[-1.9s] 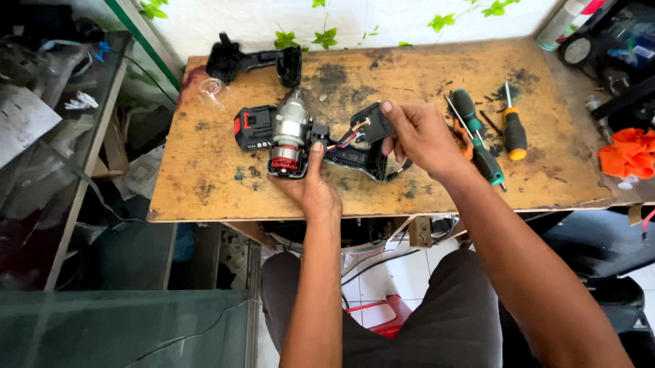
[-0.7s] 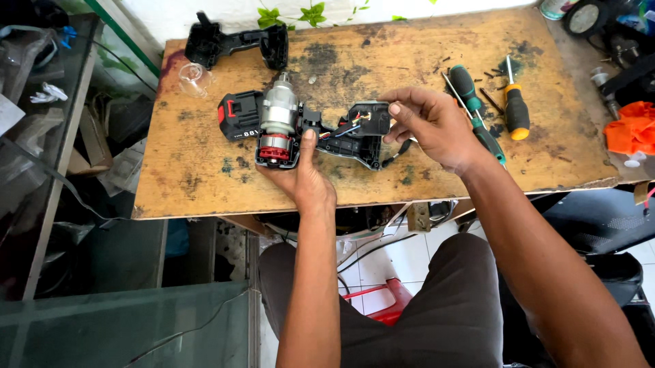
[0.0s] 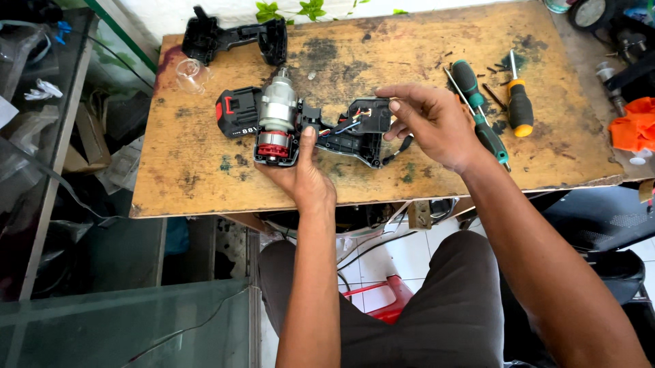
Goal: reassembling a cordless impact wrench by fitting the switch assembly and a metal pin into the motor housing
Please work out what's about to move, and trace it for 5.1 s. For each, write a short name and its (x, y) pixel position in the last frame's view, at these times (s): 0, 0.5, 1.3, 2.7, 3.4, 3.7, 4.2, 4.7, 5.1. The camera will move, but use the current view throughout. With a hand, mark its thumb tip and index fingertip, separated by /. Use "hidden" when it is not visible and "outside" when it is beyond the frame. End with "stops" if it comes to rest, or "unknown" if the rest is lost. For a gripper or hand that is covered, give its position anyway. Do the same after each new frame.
black wired switch module: (372, 117) (371, 118) (372, 120) (373, 132) (373, 147) (371, 154) (369, 142) (374, 147) (374, 156)
right hand: (394, 104)/(381, 91) (390, 116)/(380, 97) (390, 118)/(380, 100) (388, 147)/(383, 131) (378, 158)/(384, 156) (375, 165)/(382, 151) (382, 144)/(376, 133) (381, 132)/(367, 130) (381, 144)/(369, 143)

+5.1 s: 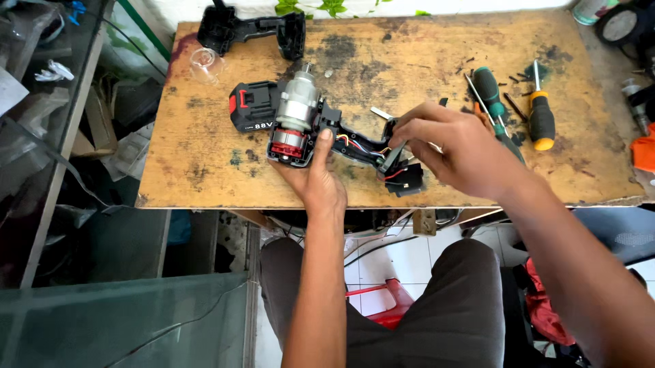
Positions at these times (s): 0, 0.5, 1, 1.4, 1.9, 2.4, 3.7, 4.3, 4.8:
opened impact wrench body with silver and red motor: (298, 125) (300, 133) (299, 135) (301, 135) (300, 138) (300, 138) (305, 133) (311, 121) (315, 120)
black wired switch module: (395, 158) (403, 148) (405, 154) (399, 152) (400, 149) (400, 150) (404, 150) (399, 148) (405, 150)
left hand: (331, 126)/(277, 131) (338, 136)/(287, 135) (338, 139)/(287, 137) (338, 139)/(285, 137) (339, 141)/(283, 138) (338, 142)/(284, 139) (330, 143)/(291, 136) (345, 125)/(291, 126) (346, 125)/(292, 125)
right hand: (403, 146)/(392, 145) (396, 154)/(414, 134) (397, 167)/(415, 140) (393, 166)/(403, 137) (400, 160)/(403, 142) (401, 161)/(404, 142) (402, 158)/(410, 152) (393, 153)/(408, 129) (428, 174)/(433, 152)

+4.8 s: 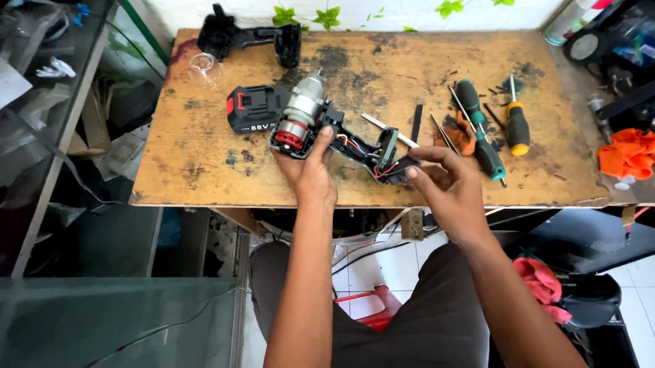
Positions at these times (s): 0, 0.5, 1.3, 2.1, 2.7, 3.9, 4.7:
opened impact wrench body with silver and red motor: (305, 122) (304, 121) (307, 122) (310, 122) (309, 123) (359, 119) (338, 119)
black wired switch module: (388, 149) (387, 152) (394, 151) (398, 150) (395, 152) (410, 150) (400, 152)
left hand: (334, 127)/(283, 126) (335, 129)/(285, 126) (340, 129)/(291, 126) (340, 128)/(294, 127) (337, 127)/(299, 128) (392, 170)/(395, 156) (390, 173)/(400, 161)
right hand: (408, 171)/(413, 152) (399, 147)/(408, 147) (402, 161)/(412, 142) (406, 161)/(407, 146) (403, 164)/(406, 148) (419, 170)/(415, 153) (395, 177)/(402, 167)

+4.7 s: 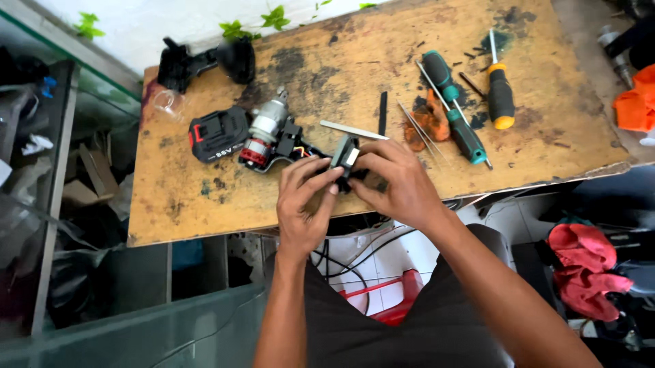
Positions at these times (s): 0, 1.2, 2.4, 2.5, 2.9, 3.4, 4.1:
opened impact wrench body with silver and red motor: (268, 137) (262, 138) (257, 138) (253, 140) (251, 141) (251, 144) (259, 141)
black wired switch module: (344, 155) (341, 155) (333, 158) (332, 159) (326, 161) (330, 163) (326, 171)
left hand: (334, 181)/(340, 168) (337, 193)/(341, 169) (329, 202)/(320, 182) (328, 201)/(321, 181) (324, 205)/(315, 184) (266, 171)/(293, 169) (288, 137)/(289, 147)
right hand: (349, 181)/(353, 169) (346, 180)/(352, 175) (347, 178)/(338, 157) (345, 177)/(336, 157) (340, 177)/(331, 159) (341, 166)/(336, 139) (331, 178)/(329, 148)

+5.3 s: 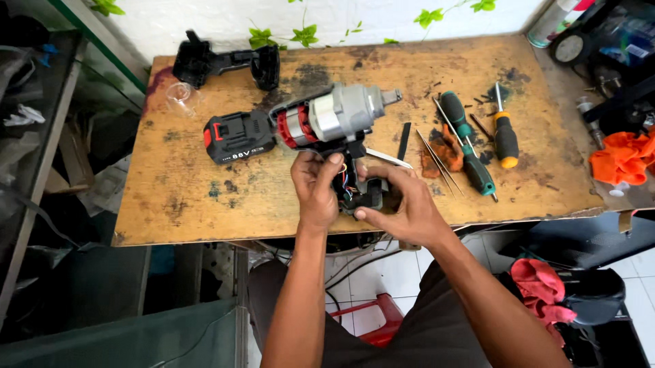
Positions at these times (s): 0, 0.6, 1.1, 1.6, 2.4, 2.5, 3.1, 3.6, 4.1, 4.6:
opened impact wrench body with silver and red motor: (327, 123) (332, 125) (327, 120) (329, 124) (331, 125) (329, 124) (358, 132) (364, 131) (370, 136) (361, 131)
black wired switch module: (366, 198) (367, 198) (365, 194) (370, 211) (372, 212) (371, 214) (379, 220) stops
left hand: (343, 161)/(336, 156) (344, 157)/(362, 142) (347, 154)/(358, 136) (351, 152)/(365, 177) (353, 156)/(369, 169) (361, 158)/(364, 154) (377, 160)/(382, 190) (380, 161)/(380, 191) (387, 165)/(387, 197) (377, 162)/(380, 191)
right hand: (356, 215)/(362, 173) (357, 216)/(363, 173) (359, 210)/(362, 169) (381, 162)/(373, 144) (373, 148)/(365, 151) (368, 150)/(366, 158) (374, 160)/(378, 161) (374, 161)/(383, 162) (383, 166)/(387, 167) (373, 163)/(379, 163)

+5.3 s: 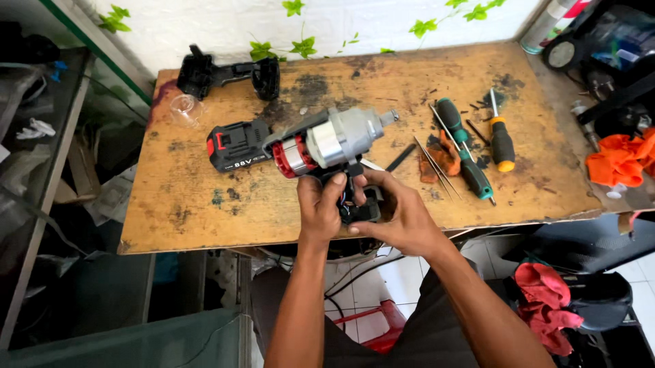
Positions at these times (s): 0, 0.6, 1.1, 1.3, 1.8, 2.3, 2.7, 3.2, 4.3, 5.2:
opened impact wrench body with silver and red motor: (322, 149) (291, 155) (229, 157) (244, 154) (315, 169) (316, 156) (213, 162) (185, 164) (247, 138) (246, 141)
black wired switch module: (363, 212) (341, 194) (312, 190) (324, 187) (309, 190) (294, 193) (283, 196) (268, 189) (311, 209) (307, 212)
small silvery pin: (303, 110) (303, 110) (303, 110) (303, 110) (303, 110) (303, 110) (303, 110) (310, 110) (310, 134) (304, 137)
black wrist strap: (400, 158) (401, 160) (389, 164) (395, 162) (385, 164) (378, 161) (372, 160) (408, 164) stops
left hand: (358, 174)/(362, 176) (317, 166)/(324, 167) (289, 166)/(295, 163) (277, 163)/(283, 159) (323, 189)/(317, 167) (315, 185)/(309, 162) (243, 173)/(262, 174) (220, 170)/(248, 174) (267, 158)/(294, 171) (270, 161)/(292, 170)
right hand: (345, 236)/(354, 181) (421, 170)/(415, 158) (383, 201)/(383, 188) (387, 193)/(385, 176) (413, 170)/(413, 151) (371, 189)/(366, 168) (401, 175)/(403, 159) (313, 112)/(306, 102) (305, 141)/(307, 119) (300, 141)/(307, 131)

